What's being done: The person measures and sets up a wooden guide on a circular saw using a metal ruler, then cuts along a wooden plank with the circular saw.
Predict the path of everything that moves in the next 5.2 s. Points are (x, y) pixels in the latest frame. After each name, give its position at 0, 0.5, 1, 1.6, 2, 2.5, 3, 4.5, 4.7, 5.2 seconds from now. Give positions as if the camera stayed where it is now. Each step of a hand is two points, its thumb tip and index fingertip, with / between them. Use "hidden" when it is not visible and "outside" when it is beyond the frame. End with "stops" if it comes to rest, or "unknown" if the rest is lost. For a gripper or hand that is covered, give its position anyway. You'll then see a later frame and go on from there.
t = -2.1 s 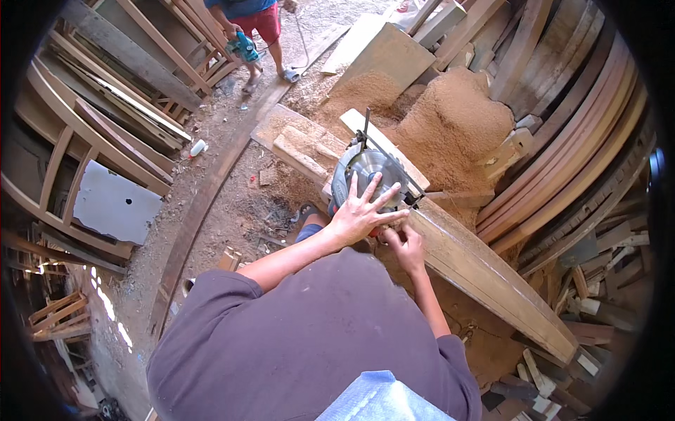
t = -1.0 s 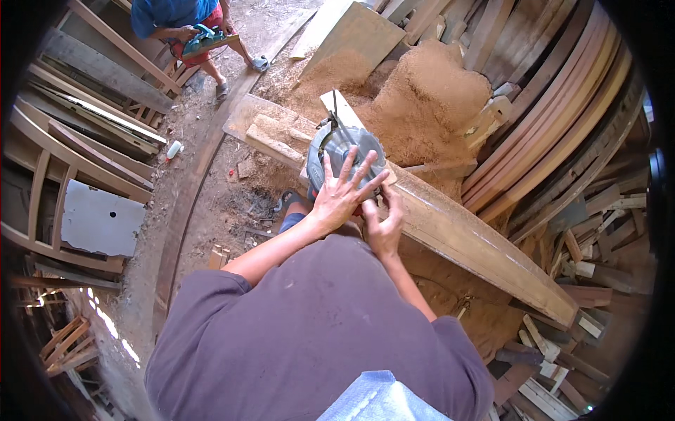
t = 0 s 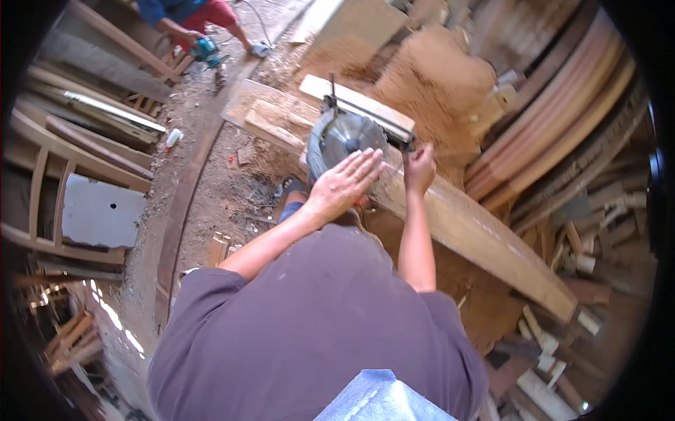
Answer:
red and grey circular saw: (346, 145) (349, 147) (348, 146) (348, 144) (349, 144) (328, 148) (337, 148) (346, 142) (351, 142) (358, 158)
wooden saw guide block: (359, 104) (358, 106) (359, 105) (350, 106) (327, 100) (306, 105) hidden (350, 103) (356, 102) (349, 114)
metal try square ruler: hidden hidden hidden hidden hidden hidden (263, 218) (276, 123) stops
left hand: (363, 189)/(383, 162) (366, 187)/(393, 173) (365, 189)/(393, 174) (372, 184)/(400, 169) (383, 172)/(395, 161) (327, 209)/(325, 194) (271, 230)/(272, 232) (277, 138)/(268, 143) (297, 139)/(294, 136) (337, 181)/(352, 155)
right hand: (404, 147)/(417, 154) (381, 193)/(374, 200) (377, 193)/(376, 199) (411, 139)/(417, 129) (392, 131)/(399, 117) (323, 164)/(341, 141) (318, 156)/(350, 132) (311, 168)/(331, 159) (314, 166)/(336, 160) (325, 181)/(343, 175)

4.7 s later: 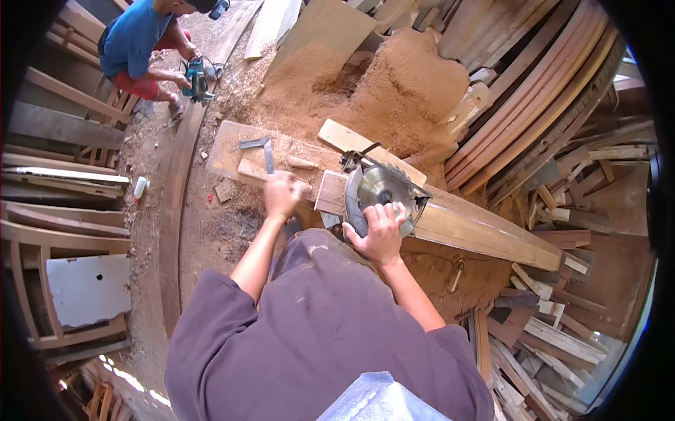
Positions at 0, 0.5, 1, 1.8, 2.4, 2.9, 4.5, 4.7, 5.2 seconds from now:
red and grey circular saw: (378, 195) (372, 201) (370, 217) (387, 235) (380, 232) (380, 227) (372, 230) (373, 232) (381, 228)
wooden saw guide block: (373, 152) (352, 155) (390, 173) (415, 212) (416, 212) (416, 208) (402, 212) (405, 211) (419, 217)
left hand: (298, 184)/(293, 181) (354, 222)/(363, 194) (330, 222)/(347, 195) (346, 235)/(365, 213) (341, 237)/(328, 206) (326, 232)/(322, 218) (334, 220)/(321, 202) (342, 215)/(328, 203) (346, 214)/(333, 203)
right hand: (347, 225)/(366, 215) (357, 235)/(375, 226) (374, 243)/(390, 228) (415, 237)/(417, 220) (418, 230)/(419, 217) (418, 226)/(420, 215) (417, 229)/(416, 221) (420, 229)/(421, 225) (430, 238)/(426, 230)

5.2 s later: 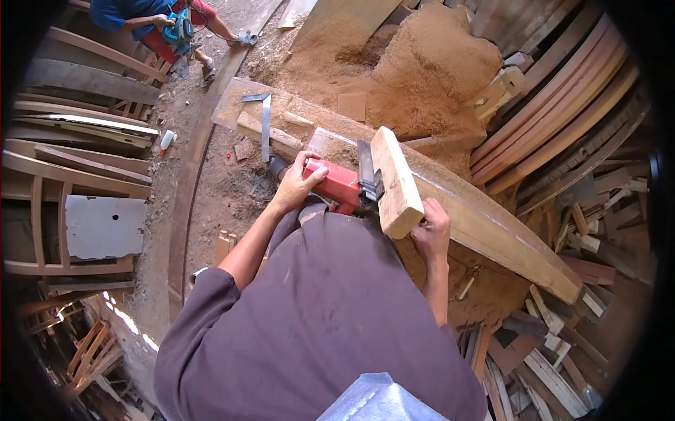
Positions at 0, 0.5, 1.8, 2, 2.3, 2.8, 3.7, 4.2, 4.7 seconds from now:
red and grey circular saw: (348, 186) (340, 185) (381, 187) (381, 187) (382, 184) (378, 191) (350, 186) (349, 179) (343, 183)
wooden saw guide block: (395, 181) (390, 176) (388, 182) (388, 182) (389, 170) (387, 175) (387, 172) stops
metal try square ruler: (266, 120) (264, 120) (455, 168) (444, 165) (451, 193) (483, 194) (452, 209) (455, 209) (457, 205)
left hand: (323, 170)/(317, 158) (268, 146)/(253, 146) (429, 152)/(418, 155) (419, 135)/(412, 131) (353, 159)/(354, 159) (347, 173)/(345, 169) (363, 198)/(362, 197) (351, 181)/(357, 203) (359, 176)/(363, 205)
right hand: (415, 216)/(411, 204) (417, 216)/(413, 202) (443, 183)/(461, 164) (454, 185)/(456, 169) (451, 191)/(449, 186) (480, 193)/(479, 191) (427, 199)/(431, 212) (426, 197)/(430, 210) (433, 193)/(432, 208)

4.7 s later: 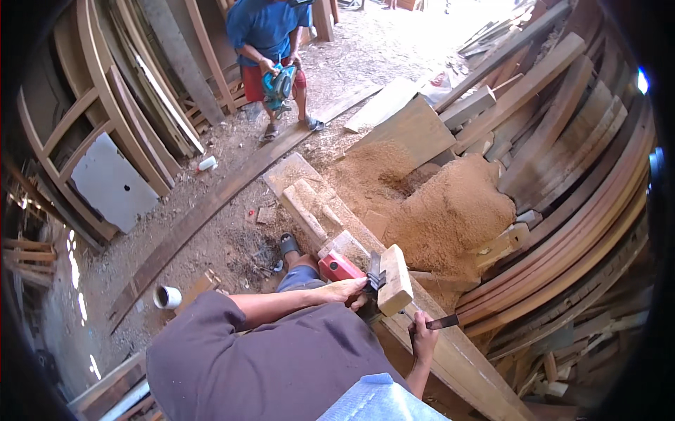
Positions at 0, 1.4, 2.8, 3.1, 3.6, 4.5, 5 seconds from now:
red and grey circular saw: (356, 277) (357, 275) (354, 274) (351, 273) (354, 278) (359, 286) (363, 289)
metal try square ruler: (436, 324) (429, 334) (429, 332) (430, 331) (431, 333) (431, 334) (423, 331)
left hand: (367, 278)/(360, 301) (368, 280)/(366, 297) (363, 290)/(363, 291) (364, 288)/(365, 287) (363, 285)/(364, 282) (366, 278)/(368, 271) (364, 278)/(363, 274)
right hand: (418, 312)/(413, 324) (414, 321)/(408, 332) (414, 318)/(409, 325) (415, 318)/(411, 326) (414, 319)/(411, 327) (412, 321)/(410, 329) (399, 323)/(399, 324)

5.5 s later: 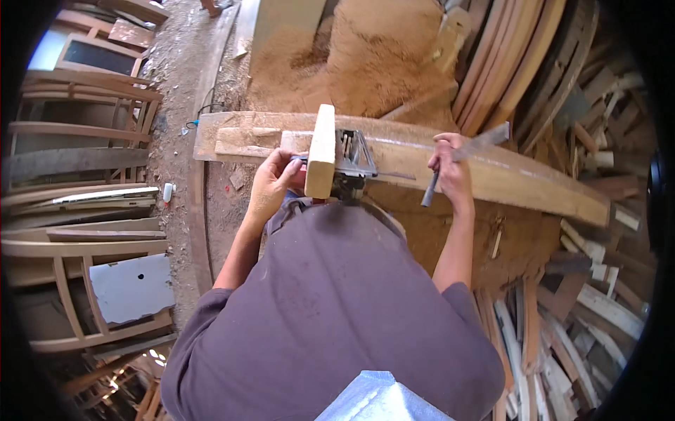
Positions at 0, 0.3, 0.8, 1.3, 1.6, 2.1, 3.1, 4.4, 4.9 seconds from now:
wooden saw guide block: (322, 151) (321, 156) (315, 154) (285, 155) (288, 153) (285, 151) stops
metal try square ruler: (464, 151) (421, 145) (383, 145) (369, 138) (360, 125) (359, 137) (362, 132) (431, 157) (428, 157)
left hand: (299, 161)/(302, 159) (299, 162)/(300, 162) (297, 164)/(301, 157) (294, 180)/(286, 164) (302, 171)/(303, 158) (301, 165)/(300, 153) (300, 163)/(298, 151) (275, 161)/(293, 149) (261, 164)/(268, 153)
right hand: (435, 146)/(438, 148) (418, 165)/(429, 165) (402, 150)/(400, 139) (386, 143)/(388, 143) (376, 135)/(379, 146) (382, 139)/(384, 142) (377, 143)/(386, 154) (388, 172)/(383, 168) (389, 170)/(384, 166)

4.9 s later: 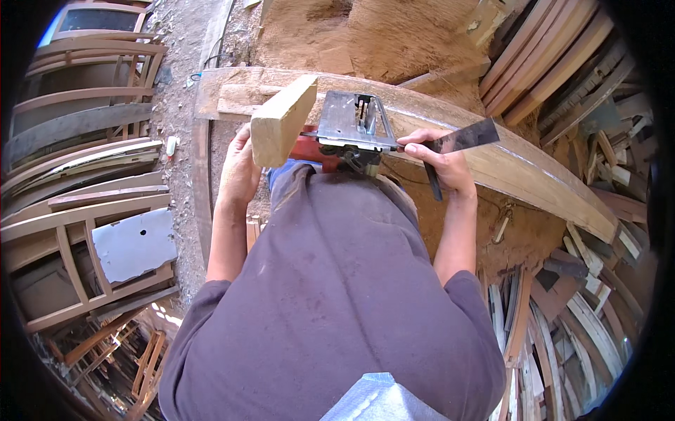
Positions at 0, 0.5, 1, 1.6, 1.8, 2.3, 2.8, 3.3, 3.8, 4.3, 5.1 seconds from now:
wooden saw guide block: (283, 121) (277, 120) (265, 121) (269, 120) (268, 120) (265, 121) (269, 120) (267, 121) (271, 122) (273, 121) (276, 114)
metal try square ruler: (454, 141) (446, 135) (415, 108) (362, 108) (361, 108) (360, 110) (358, 112) (358, 110) stops
left hand: (258, 133)/(267, 119) (263, 138)/(265, 129) (266, 145)/(261, 129) (263, 147)/(258, 128) (254, 151)/(253, 125) (256, 154)/(248, 125) (256, 150)/(251, 123) (255, 153)/(252, 128) (265, 147)/(262, 128) (266, 145)/(263, 128) (297, 141)/(298, 129)
right hand: (407, 149)/(402, 143) (401, 146)/(401, 143) (407, 141)/(407, 124) (389, 106)/(389, 102) (390, 109)/(389, 104) (389, 110)/(388, 105) (380, 114)/(386, 108) (383, 113)/(386, 105) (384, 112)/(385, 105) stops

